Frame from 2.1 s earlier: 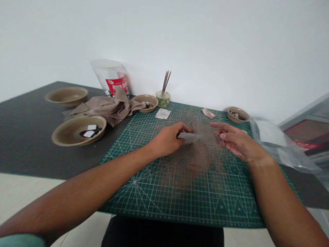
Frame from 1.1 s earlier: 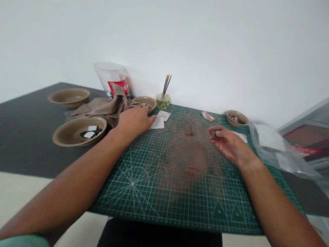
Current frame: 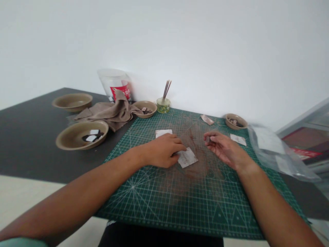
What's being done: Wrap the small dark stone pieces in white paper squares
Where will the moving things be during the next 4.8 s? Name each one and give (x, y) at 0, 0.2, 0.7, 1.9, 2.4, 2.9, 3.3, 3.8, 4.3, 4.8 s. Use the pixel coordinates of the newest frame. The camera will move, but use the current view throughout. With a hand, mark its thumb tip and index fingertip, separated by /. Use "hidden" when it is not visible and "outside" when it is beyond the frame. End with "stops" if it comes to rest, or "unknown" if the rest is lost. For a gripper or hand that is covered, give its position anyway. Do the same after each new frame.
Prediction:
clean white paper square: (164, 134) (164, 134) (164, 134) (164, 134) (164, 134) (164, 134) (164, 134) (151, 132) (158, 133) (158, 133)
smudged white paper square: (187, 158) (187, 161) (193, 171) (191, 171) (191, 171) (191, 171) (191, 171) (191, 171) (191, 168) (190, 170)
small dark stone piece: (208, 139) (206, 140) (197, 148) (198, 147) (197, 145) (172, 183) hidden hidden hidden (208, 134)
left hand: (178, 157)/(186, 155) (182, 165)/(182, 161) (196, 171)/(190, 163) (199, 149)/(198, 155) (198, 144)/(193, 153) (188, 131)/(188, 142) (189, 132)/(188, 143) (178, 126)/(177, 132) (193, 157)/(195, 150) (186, 168)/(197, 160)
right hand: (210, 139)/(206, 137) (208, 140)/(205, 138) (202, 148)/(195, 142) (200, 152)/(200, 142) (199, 150)/(200, 138) (179, 189)/(173, 190) (169, 198)/(163, 201) (166, 197)/(161, 200) (165, 201)/(161, 205) (212, 135)/(212, 136)

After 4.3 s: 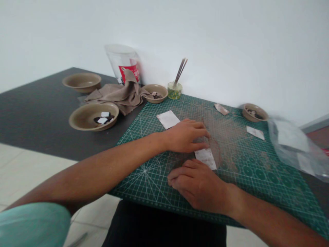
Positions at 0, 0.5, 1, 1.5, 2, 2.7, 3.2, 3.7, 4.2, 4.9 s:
smudged white paper square: (206, 158) (202, 160) (203, 158) (203, 158) (200, 159) (201, 154) (198, 152) (202, 154) (200, 153) (198, 150)
small dark stone piece: hidden (228, 124) (210, 132) (212, 137) (201, 154) (201, 149) (197, 154) (200, 145) (202, 155) (197, 154)
left hand: (207, 148)/(208, 141) (198, 157)/(209, 151) (218, 143)/(218, 130) (215, 137)/(219, 138) (191, 166)/(198, 149) (195, 159)/(194, 146) stops
right hand: (177, 189)/(173, 192) (232, 125)/(232, 126) (214, 133)/(214, 133) (212, 137)/(214, 137) (204, 158)/(201, 159) (202, 154)/(200, 156) (201, 157)/(198, 158) (202, 151)/(201, 151) (203, 157)/(203, 159) (200, 157)/(199, 158)

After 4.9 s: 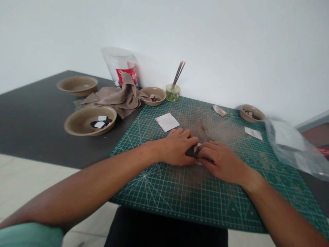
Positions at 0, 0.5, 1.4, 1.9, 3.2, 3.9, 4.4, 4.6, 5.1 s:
small dark stone piece: (197, 155) (199, 149) (199, 153) (197, 151) (203, 143) (203, 144) (199, 158) (205, 145) (197, 153)
right hand: (200, 158)/(199, 159) (202, 155)/(200, 155) (201, 158)/(200, 160) (200, 155)/(198, 156) (203, 148)/(204, 150) (204, 150)/(205, 153) (202, 158)/(202, 160) (204, 151)/(205, 154) (203, 155)/(202, 157)

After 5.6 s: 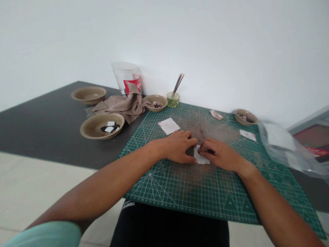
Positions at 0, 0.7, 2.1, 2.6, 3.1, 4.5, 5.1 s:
small dark stone piece: (200, 150) (201, 150) (208, 150) (202, 159) (201, 148) (206, 155) (202, 146)

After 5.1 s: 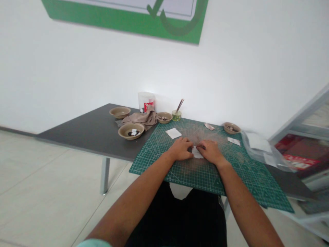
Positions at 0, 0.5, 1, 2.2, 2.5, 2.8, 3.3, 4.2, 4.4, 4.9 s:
small dark stone piece: (198, 147) (201, 153) (199, 152) (197, 154) (202, 153) (202, 149) (200, 156) (197, 153) (199, 148) (202, 148)

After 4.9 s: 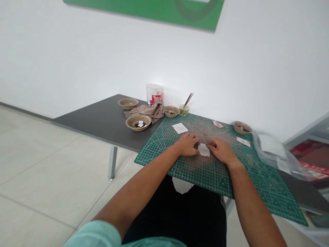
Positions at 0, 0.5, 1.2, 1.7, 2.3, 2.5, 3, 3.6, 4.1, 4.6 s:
small dark stone piece: (208, 145) (208, 145) (202, 147) (204, 143) (208, 150) (203, 145) (207, 144) (204, 153) (204, 145) (210, 147)
right hand: (209, 146)/(207, 147) (208, 147)/(207, 148) (204, 149)/(202, 150) (206, 146)/(204, 147) (207, 150)/(207, 152) (204, 147)/(203, 148) (207, 146)/(205, 147) (204, 151)/(203, 152) (205, 148)/(203, 148) (208, 148)/(207, 150)

